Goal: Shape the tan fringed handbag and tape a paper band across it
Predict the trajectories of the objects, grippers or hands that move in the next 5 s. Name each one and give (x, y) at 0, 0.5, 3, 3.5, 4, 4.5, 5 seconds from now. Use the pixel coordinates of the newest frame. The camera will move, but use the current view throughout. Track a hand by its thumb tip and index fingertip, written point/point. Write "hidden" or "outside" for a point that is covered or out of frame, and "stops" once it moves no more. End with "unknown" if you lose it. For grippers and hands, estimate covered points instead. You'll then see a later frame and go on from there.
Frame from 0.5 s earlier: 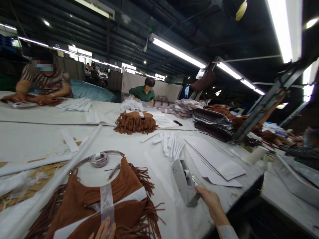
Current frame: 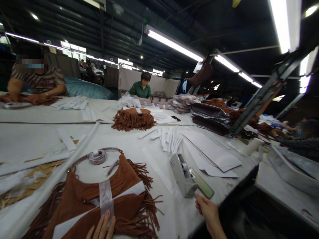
strip of clear tape: (193, 195) (151, 194) hidden hidden (105, 219) stops
right hand: (194, 194)/(194, 200) (154, 192)/(154, 194) (107, 201)/(101, 193) (104, 207)/(100, 193) (106, 206)/(100, 194) (146, 198)/(145, 185) unknown

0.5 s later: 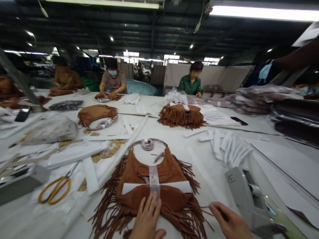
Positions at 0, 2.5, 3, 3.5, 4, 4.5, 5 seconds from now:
strip of clear tape: (205, 207) hidden hidden (155, 202) stops
right hand: (211, 208)/(210, 209) (157, 188)/(152, 178) (154, 192)/(153, 178) (157, 192)/(154, 179) (196, 206)/(197, 193) unknown

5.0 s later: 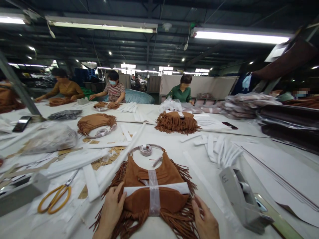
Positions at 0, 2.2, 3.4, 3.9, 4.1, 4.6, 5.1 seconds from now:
tan fringed handbag: (154, 187) (161, 183) (164, 175) (160, 177) (159, 173) (141, 170) (142, 171)
left hand: (124, 192)/(123, 183) (138, 194)/(131, 197) (142, 156)/(140, 155) (140, 148)/(142, 147) (143, 146)/(145, 147) stops
right hand: (193, 202)/(193, 195) (146, 151)/(147, 146) (156, 148)/(154, 147) (176, 152)/(177, 151) (172, 158)/(171, 158) (152, 148)/(150, 144) (155, 148)/(153, 148)

